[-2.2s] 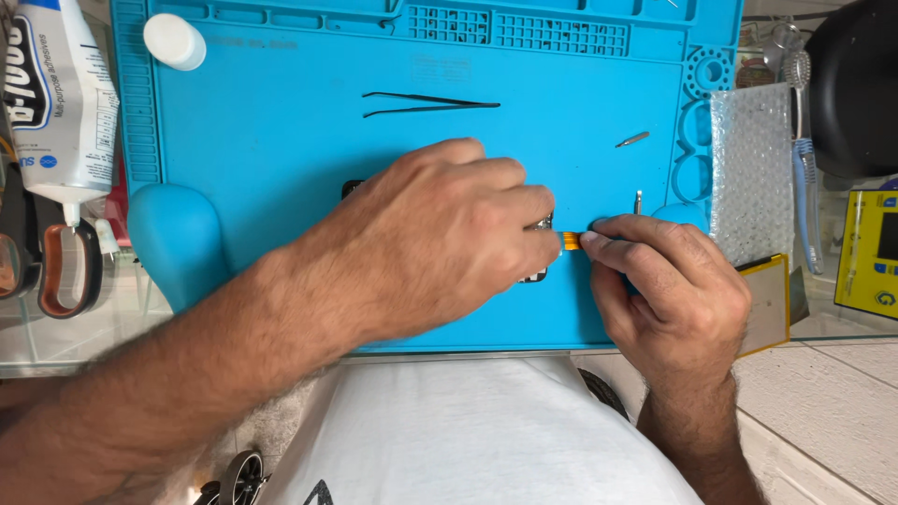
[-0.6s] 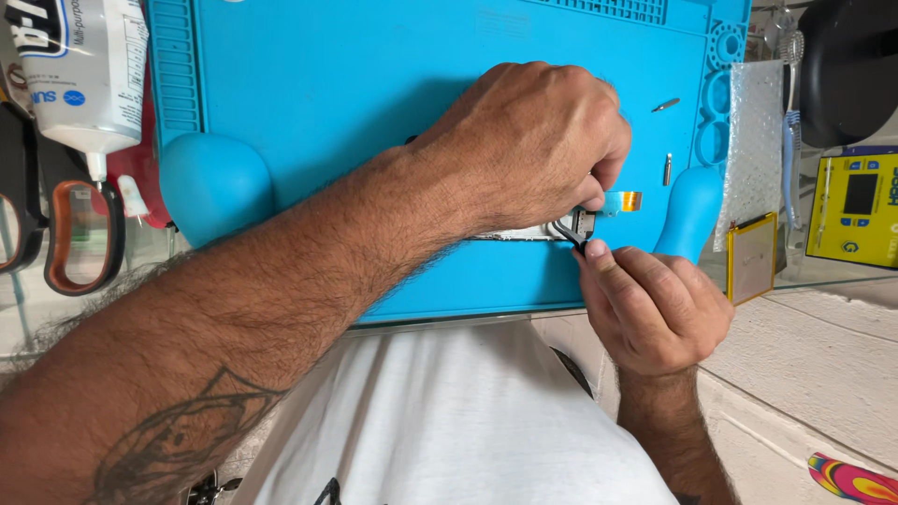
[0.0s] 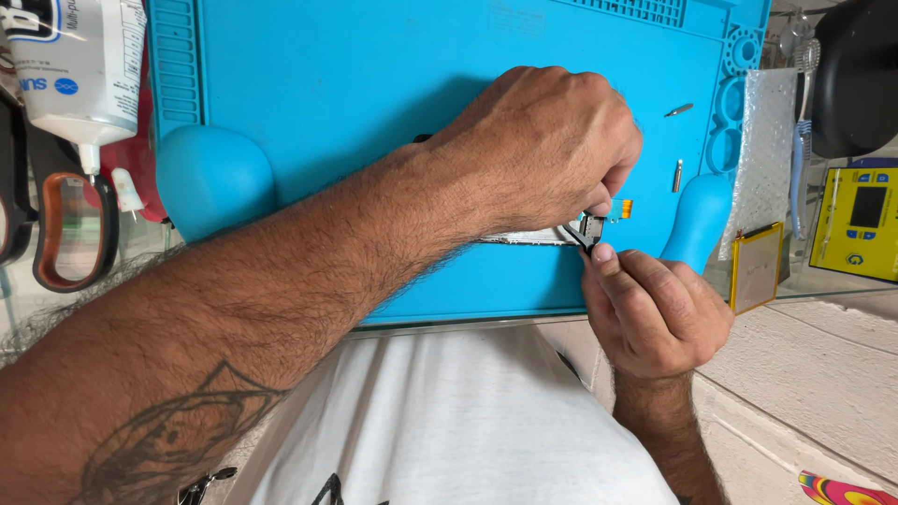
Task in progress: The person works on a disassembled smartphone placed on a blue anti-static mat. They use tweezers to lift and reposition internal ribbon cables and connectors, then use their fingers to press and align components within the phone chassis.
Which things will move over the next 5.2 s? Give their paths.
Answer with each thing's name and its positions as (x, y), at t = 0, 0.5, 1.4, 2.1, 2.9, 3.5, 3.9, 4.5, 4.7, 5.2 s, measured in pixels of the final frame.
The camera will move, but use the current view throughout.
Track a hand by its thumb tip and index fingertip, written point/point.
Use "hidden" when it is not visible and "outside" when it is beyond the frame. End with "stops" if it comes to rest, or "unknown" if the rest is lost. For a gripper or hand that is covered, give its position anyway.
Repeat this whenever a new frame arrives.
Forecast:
black curved tweezers: (582, 244) (581, 241) (692, 249) (668, 155) stops
blue protective film strip: (613, 209) (611, 215) (600, 210) (600, 214) (569, 117) (540, 25) stops
phone ribbon cable with orange connector: (606, 210) (602, 217) (597, 211) (606, 212) (600, 208) (609, 220) (580, 218) (555, 204) stops
left hand: (593, 200)/(594, 198) (591, 203)/(594, 200) (562, 178)/(564, 214) (550, 193)/(567, 212) (642, 145)/(657, 167) (539, 214)/(571, 118) (566, 227)/(574, 195) (497, 209)/(531, 190) (499, 213)/(527, 196) (502, 215)/(530, 204)
right hand: (597, 243)/(599, 255) (597, 242)/(598, 259) (666, 231)/(692, 236) (629, 214)/(648, 197) (647, 203)/(655, 217) (655, 221)/(639, 224) (612, 200)/(595, 197) (612, 222)/(578, 208) (614, 218)/(575, 200) (597, 218)/(575, 190)

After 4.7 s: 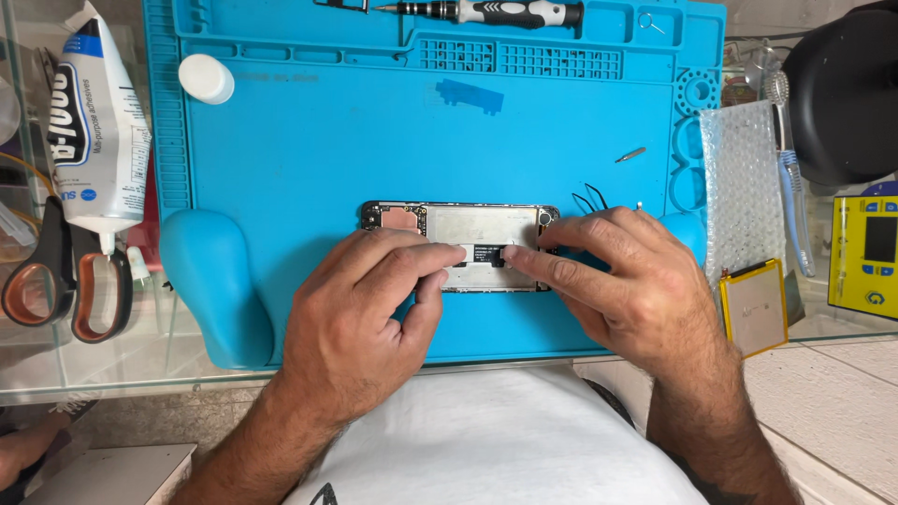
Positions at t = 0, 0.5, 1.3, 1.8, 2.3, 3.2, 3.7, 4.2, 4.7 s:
phone ribbon cable with orange connector: (485, 254) (485, 252) (488, 254) (479, 252) (475, 251) (454, 253) (431, 257) (448, 265) (441, 267)
left hand: (435, 267)/(456, 251) (437, 269)/(459, 259) (434, 255)/(444, 261) (436, 248)/(443, 246) (432, 250)/(438, 246) (405, 259)/(415, 245) (391, 264)/(403, 257) (387, 256)/(391, 266) (377, 263)/(379, 285)
right hand: (551, 266)/(511, 250) (536, 266)/(510, 242) (546, 268)/(515, 254) (536, 266)/(502, 248) (521, 269)/(496, 247) (498, 256)/(477, 250) (475, 266)/(455, 251) (447, 249)/(434, 248) (430, 250)/(431, 251)

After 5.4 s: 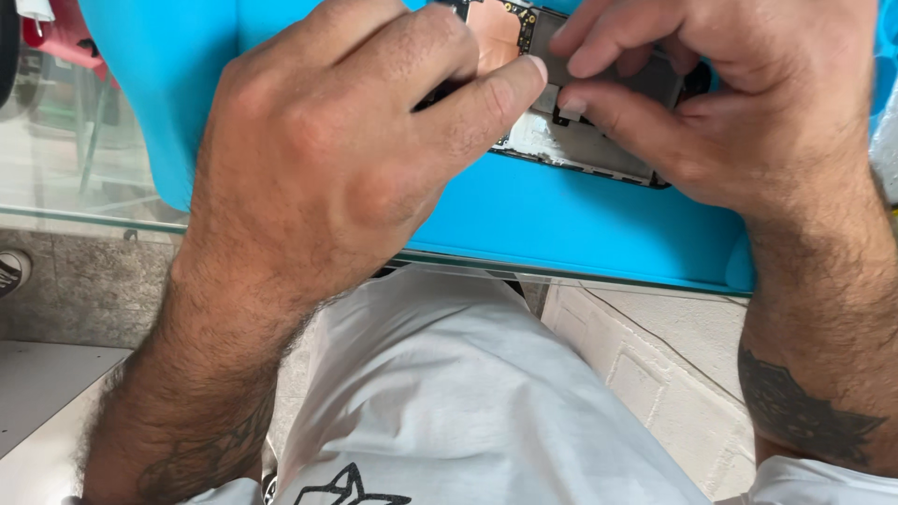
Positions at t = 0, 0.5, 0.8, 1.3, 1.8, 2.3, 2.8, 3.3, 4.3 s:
phone ribbon cable with orange connector: (563, 104) hidden hidden hidden (590, 106) (571, 99) (585, 93) stops
left hand: (492, 29)/(515, 67) (493, 11)/(458, 117) (515, 18)/(490, 109) (525, 12)/(490, 108) (519, 16)/(482, 99) (487, 35)/(499, 77) (502, 19)/(486, 87) (501, 24)/(486, 81) (484, 33)/(482, 71)
right hand: (548, 71)/(580, 67) (542, 83)/(578, 76) (542, 82)/(586, 80) (535, 81)/(560, 68) (552, 35)/(543, 40) (548, 53)/(545, 52) (536, 49)/(534, 53) (534, 50)/(527, 52) (532, 52)/(532, 41)

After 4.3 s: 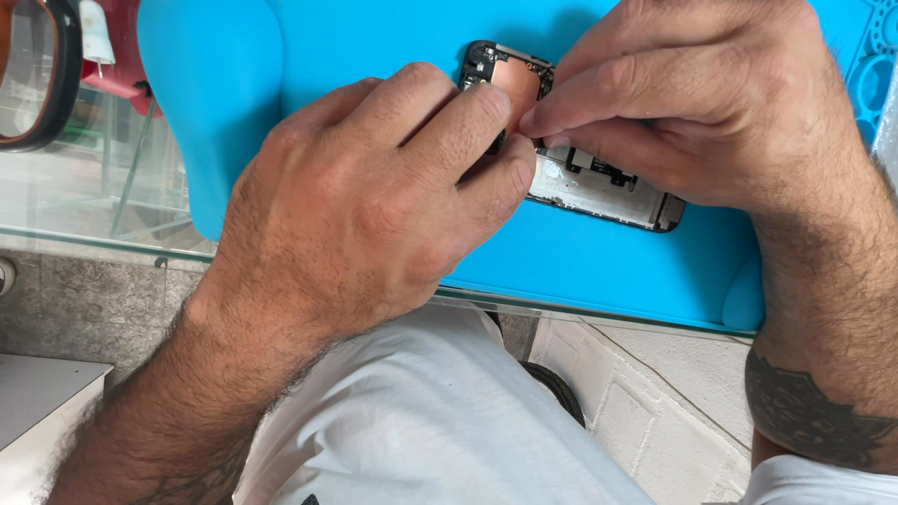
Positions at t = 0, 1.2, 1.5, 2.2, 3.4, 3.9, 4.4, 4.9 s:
phone ribbon cable with orange connector: (588, 161) (566, 158) (582, 161) (581, 160) (583, 159) (568, 167) (570, 161) (572, 156)
left hand: (501, 111)/(498, 141) (498, 108)/(477, 154) (509, 117)/(492, 144) (513, 118)/(494, 140) (495, 112)/(495, 137) (487, 112)/(473, 161) (496, 113)/(477, 144) (496, 115)/(481, 147)
right hand: (540, 121)/(540, 113) (543, 135)/(543, 142) (556, 124)/(539, 129) (559, 119)/(530, 123) (569, 119)/(541, 127) (562, 116)/(536, 142) (565, 140)/(539, 139) (574, 87)/(553, 109)

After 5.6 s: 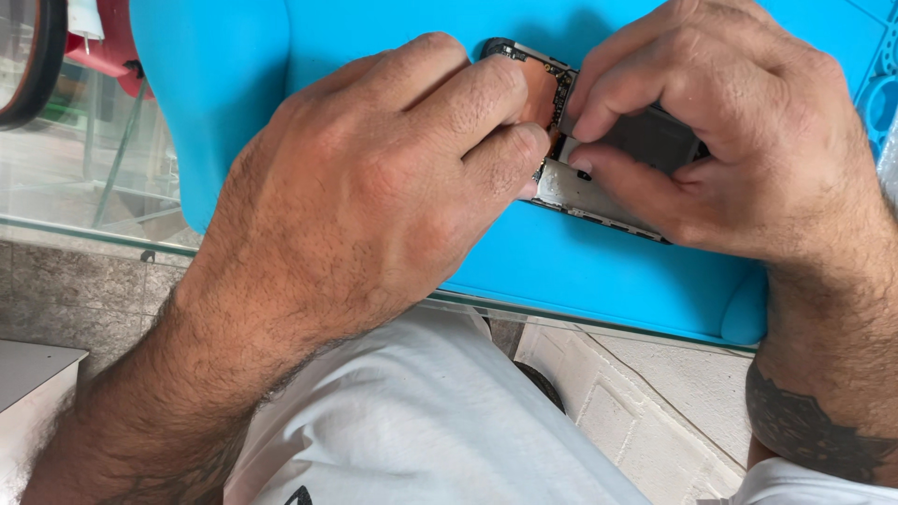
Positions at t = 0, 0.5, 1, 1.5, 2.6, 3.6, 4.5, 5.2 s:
phone ribbon cable with orange connector: (579, 159) (602, 167) (600, 170) (598, 169) (581, 167) (615, 172) (612, 167) (613, 152)
left hand: (532, 108)/(494, 153) (532, 125)/(510, 141) (528, 124)/(503, 147) (533, 124)/(503, 145) (540, 100)/(514, 141) (558, 170)/(509, 131) (515, 116)/(506, 152) (536, 107)/(505, 150)
right hand: (565, 126)/(588, 128) (577, 127)/(566, 132) (581, 121)/(573, 138) (556, 114)/(555, 128) (539, 145)/(574, 125) (532, 160)/(573, 154) (545, 143)/(569, 148) (548, 147)/(569, 134)

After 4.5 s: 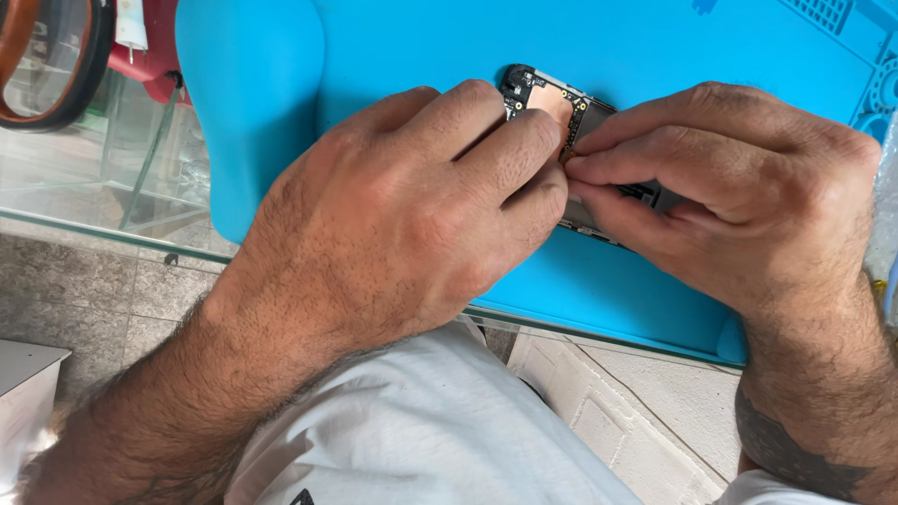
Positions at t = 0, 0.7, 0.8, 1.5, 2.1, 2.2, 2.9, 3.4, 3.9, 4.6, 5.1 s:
phone ribbon cable with orange connector: (620, 189) (622, 175) (619, 172) hidden hidden hidden hidden hidden hidden (602, 185) (593, 192)
left hand: (534, 139)/(523, 172) (554, 131)/(522, 170) (550, 141)/(525, 172) (541, 153)/(537, 167) (557, 160)/(521, 167) (551, 154)/(523, 158) (550, 149)/(536, 150) (554, 126)/(526, 158) (549, 150)/(529, 170) (551, 147)/(514, 169) (541, 144)/(508, 169)
right hand: (556, 163)/(580, 170) (559, 167)/(581, 157) (558, 177)/(574, 145) (567, 186)/(577, 155) (567, 178)/(571, 160) (569, 174)/(568, 162) (571, 183)/(577, 174) (572, 168)/(576, 173) (574, 173)/(577, 162) (611, 137)/(568, 152) (608, 160)/(568, 156)

